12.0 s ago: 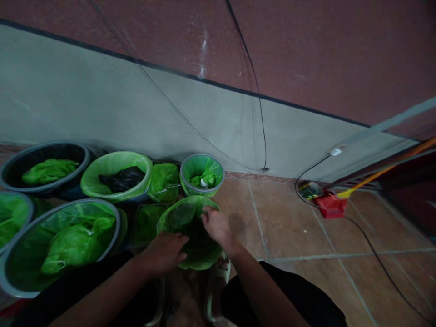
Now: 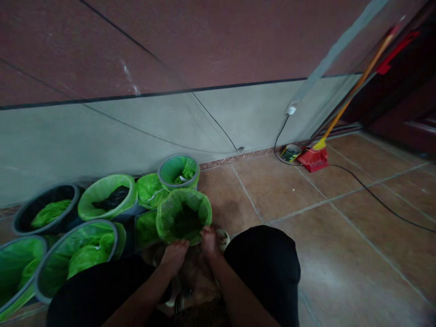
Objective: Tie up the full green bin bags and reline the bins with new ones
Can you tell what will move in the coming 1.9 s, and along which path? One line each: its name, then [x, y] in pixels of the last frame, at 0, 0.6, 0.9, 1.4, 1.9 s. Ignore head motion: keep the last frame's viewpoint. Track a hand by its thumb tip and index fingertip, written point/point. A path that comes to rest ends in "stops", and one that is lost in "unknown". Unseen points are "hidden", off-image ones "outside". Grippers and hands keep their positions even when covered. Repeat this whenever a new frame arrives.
left hand: [181, 249]/[186, 250] [170, 253]/[182, 238] [177, 254]/[183, 254] [166, 250]/[178, 233] [187, 252]/[193, 235]
right hand: [202, 239]/[196, 240] [200, 244]/[193, 239] [197, 246]/[193, 245] [201, 244]/[195, 235] [213, 215]/[210, 212]

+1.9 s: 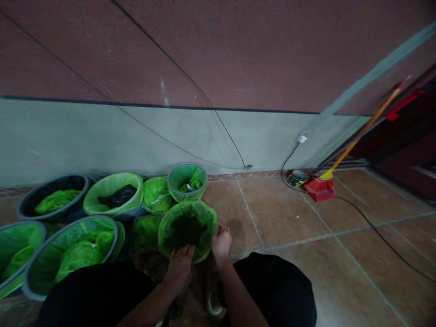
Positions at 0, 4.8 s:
small dark waste bin: [187, 234] [179, 189]
empty green bin liner: [187, 230] [179, 181]
left hand: [187, 266]/[195, 249] [177, 214]/[177, 211]

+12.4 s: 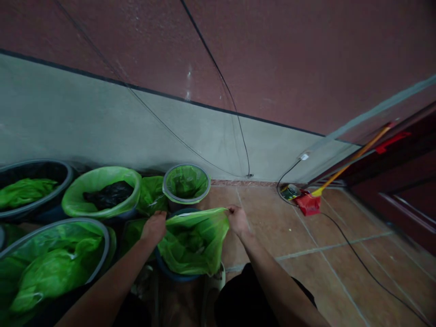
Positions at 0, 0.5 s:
left hand: [160, 224]/[166, 218] [160, 223]/[159, 228]

